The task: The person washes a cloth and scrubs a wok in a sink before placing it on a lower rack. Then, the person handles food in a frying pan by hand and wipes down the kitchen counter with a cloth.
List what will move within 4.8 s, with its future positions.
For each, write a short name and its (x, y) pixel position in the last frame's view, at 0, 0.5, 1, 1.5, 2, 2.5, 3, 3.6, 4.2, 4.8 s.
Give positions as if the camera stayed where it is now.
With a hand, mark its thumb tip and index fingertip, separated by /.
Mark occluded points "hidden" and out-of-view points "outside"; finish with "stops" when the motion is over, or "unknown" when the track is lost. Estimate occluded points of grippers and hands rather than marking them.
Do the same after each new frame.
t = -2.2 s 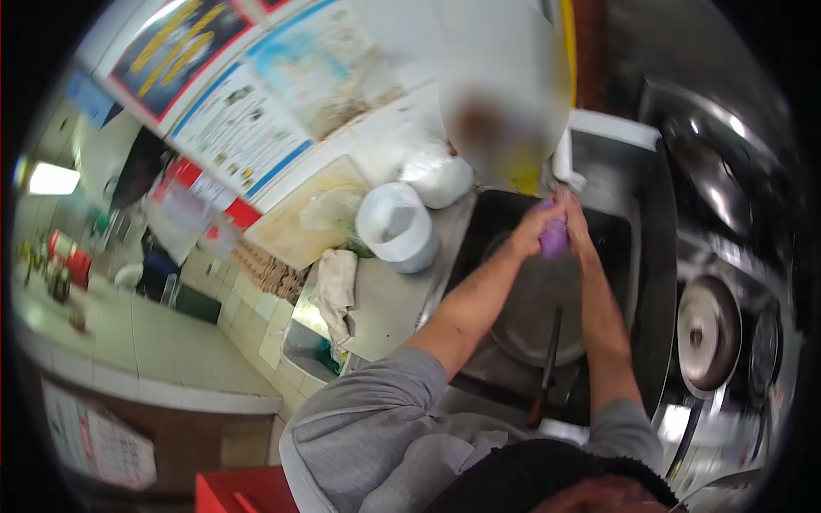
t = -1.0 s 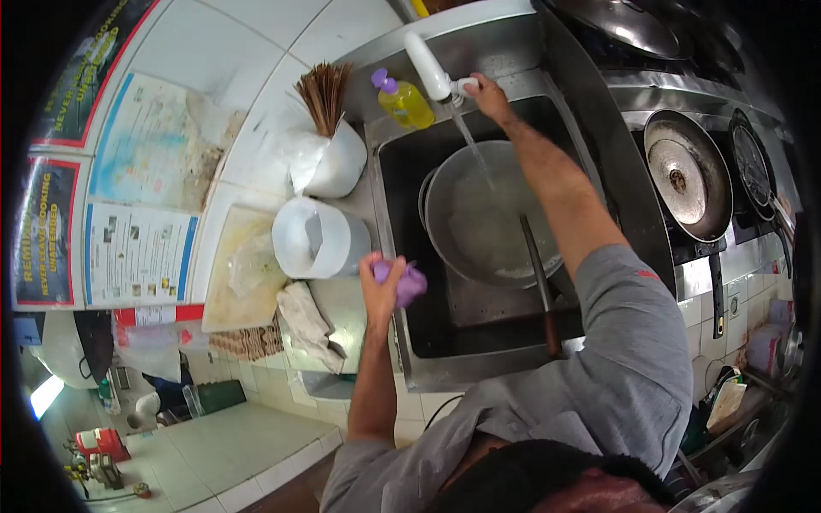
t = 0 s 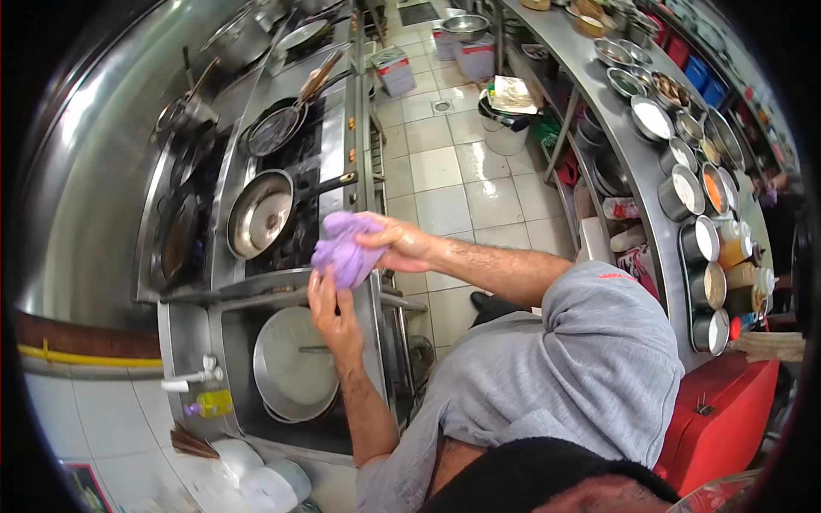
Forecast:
purple cloth: (346, 249) (504, 114) (548, 26) (574, 52) (563, 19) outside hidden hidden hidden hidden
left hand: (355, 289)/(328, 269) (468, 125)/(456, 115) (445, 70)/(439, 71) (434, 36)/(431, 38) (443, 29)/(438, 35) outside outside outside (615, 12)/outside outside
right hand: (359, 237)/(340, 225) (518, 85)/(501, 89) (568, 9)/(560, 14) (551, 51)/(560, 53) (549, 17)/(559, 20) outside outside outside outside (162, 376)/(148, 392)

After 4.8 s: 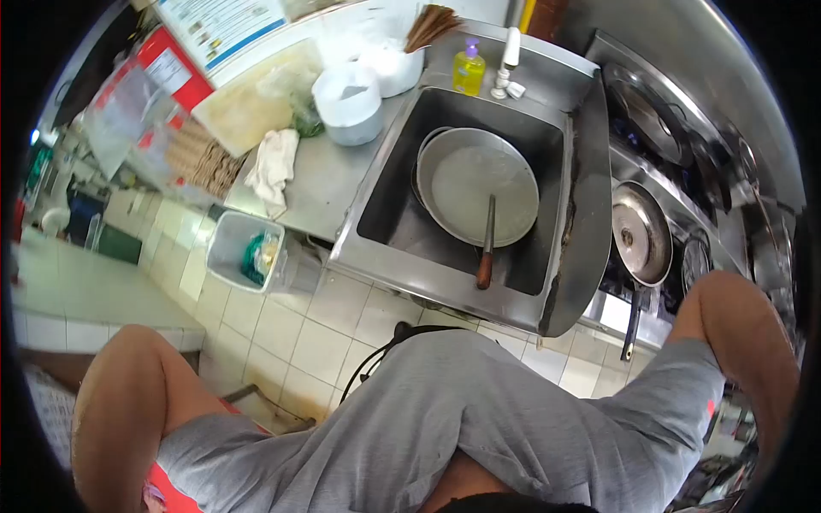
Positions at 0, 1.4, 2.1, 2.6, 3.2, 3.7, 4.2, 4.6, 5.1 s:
long metal ladle with wooden handle: (489, 233) (405, 202) (383, 216) (381, 232) (375, 187) (405, 167) (401, 197) stops
soapy green scrubbing rag: hidden hidden (429, 80) (424, 187) (441, 200) (491, 224) (445, 185) (520, 162) (458, 205)
black rectangular scouring pad: hidden hidden (427, 60) (445, 122) (459, 188) (500, 205) (508, 178) (513, 159) (486, 157)

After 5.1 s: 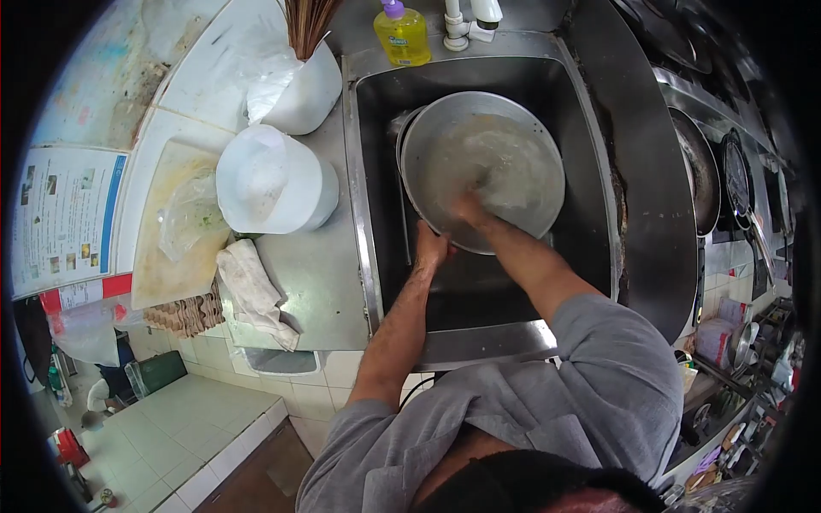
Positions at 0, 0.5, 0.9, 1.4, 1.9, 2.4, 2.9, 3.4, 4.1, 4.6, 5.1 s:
large grey metal wok: (482, 172) (484, 173) (522, 162) (479, 191) (485, 215) stops
soapy green scrubbing rag: (467, 192) (440, 147) (498, 125) (562, 174) (426, 237) (500, 217) (339, 261) (527, 277) (524, 288) (524, 288) (506, 275)
black rectangular scouring pad: (473, 119) (440, 131) (479, 143) (539, 167) (415, 234) (508, 202) (334, 243) (301, 296) stops
left hand: (448, 231)/(436, 224) (445, 228)/(439, 219) (493, 177)/(485, 175) (435, 165)/(424, 168) (417, 251)/(403, 235) (427, 250)/(411, 228) (219, 229)/(219, 217) (301, 171)/(303, 162) (296, 190)/(294, 180) (289, 198)/(287, 185) (267, 174)/(261, 164)
right hand: (441, 201)/(441, 185) (430, 159)/(437, 133) (491, 111)/(490, 105) (553, 178)/(549, 154) (422, 259)/(416, 229) (498, 229)/(501, 202) (327, 277)/(321, 248) (514, 260)/(515, 238) (516, 265)/(513, 250) (519, 267)/(516, 255) (503, 250)/(494, 241)

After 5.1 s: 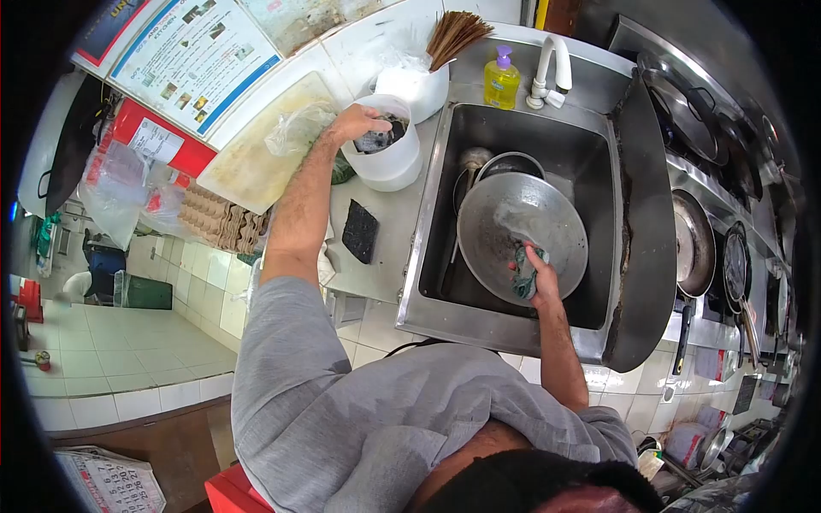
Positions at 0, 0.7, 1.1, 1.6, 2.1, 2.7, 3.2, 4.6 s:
large grey metal wok: (521, 239) (521, 239) (521, 239) (521, 239) (521, 239) (521, 239) (522, 238) (549, 229)
soapy green scrubbing rag: (527, 271) (527, 257) (485, 189) (444, 212) (414, 213) (472, 228) (500, 263) (557, 165)
dark scouring pad with frayed green edges: (382, 132) (364, 108) (391, 103) (405, 172) (364, 201) (370, 213) stops
left hand: (388, 128)/(381, 122) (351, 100)/(348, 95) (371, 105)/(368, 99) (381, 173)/(377, 163) (342, 193)/(333, 186) (453, 220)/(441, 206) (472, 250)/(467, 234) (510, 243)/(512, 204)
right hand: (531, 248)/(525, 243) (530, 233)/(523, 229) (479, 167)/(481, 152) (425, 194)/(429, 180) (397, 202)/(408, 186) (461, 213)/(464, 191) (499, 279)/(495, 256) (549, 159)/(554, 163)

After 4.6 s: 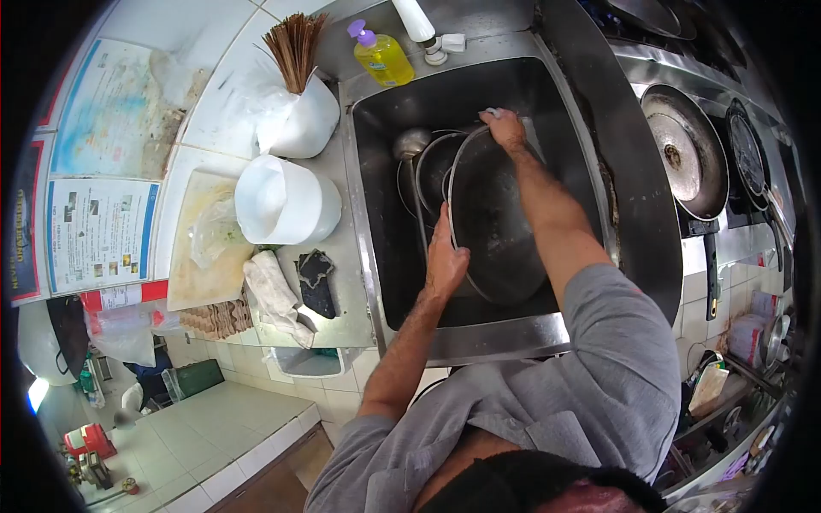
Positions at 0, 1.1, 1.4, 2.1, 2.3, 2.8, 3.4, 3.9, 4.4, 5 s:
soapy green scrubbing rag: (494, 115) (475, 118) (467, 134) (463, 125) (427, 176) (464, 136) (477, 129) (511, 130) (481, 133) (503, 128)
left hand: (459, 248)/(444, 202) (442, 243)/(427, 200) (446, 249)/(431, 209) (441, 241)/(425, 198) (444, 244)/(427, 207) (454, 249)/(434, 207) (452, 253)/(435, 214) (453, 248)/(437, 205) (440, 240)/(432, 205) (443, 234)/(438, 202)
right hand: (480, 115)/(491, 114) (459, 119)/(465, 120) (456, 130)/(459, 125) (447, 124)/(456, 126) (414, 188)/(421, 184) (454, 134)/(457, 129) (467, 129)/(469, 133) (498, 127)/(504, 134) (466, 133)/(468, 128) (489, 123)/(498, 131)

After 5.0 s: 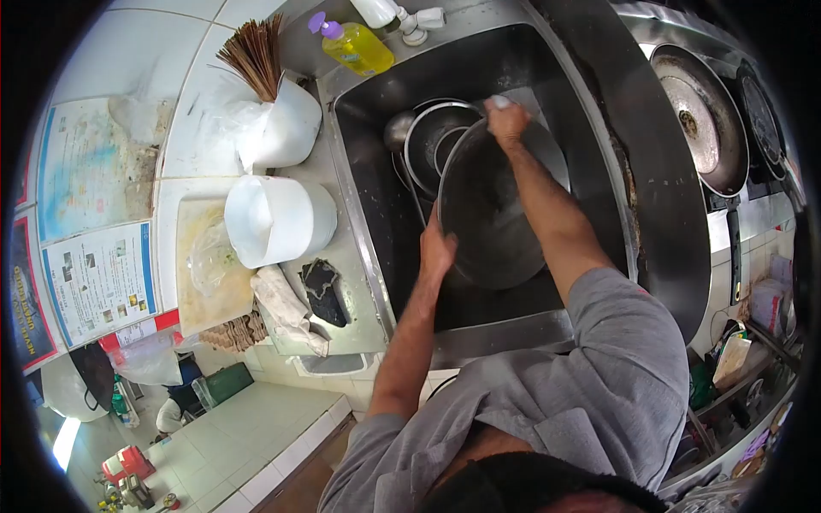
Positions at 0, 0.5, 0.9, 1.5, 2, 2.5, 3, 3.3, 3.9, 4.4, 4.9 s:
large grey metal wok: (502, 201) (502, 201) (502, 200) (502, 201) (503, 200) (500, 200) (470, 183) (454, 197) (462, 183) (472, 180) (481, 181)
soapy green scrubbing rag: (500, 104) (503, 109) (470, 130) (454, 136) (434, 179) (466, 126) (428, 216) (499, 151) (436, 183) (464, 126) (449, 144)
left hand: (447, 229)/(437, 195) (445, 231)/(436, 196) (447, 232)/(437, 198) (446, 235)/(435, 202) (438, 226)/(432, 192) (443, 227)/(434, 193) (410, 218)/(404, 197) (414, 255)/(397, 230) (416, 226)/(405, 214) (425, 221)/(421, 212) (433, 230)/(426, 214)
right hand: (484, 100)/(495, 107) (487, 103)/(491, 102) (459, 135)/(466, 119) (442, 145)/(443, 133) (425, 188)/(424, 185) (458, 136)/(461, 127) (424, 228)/(421, 210) (496, 164)/(493, 145) (437, 189)/(434, 175) (466, 139)/(455, 123) (438, 147)/(445, 125)

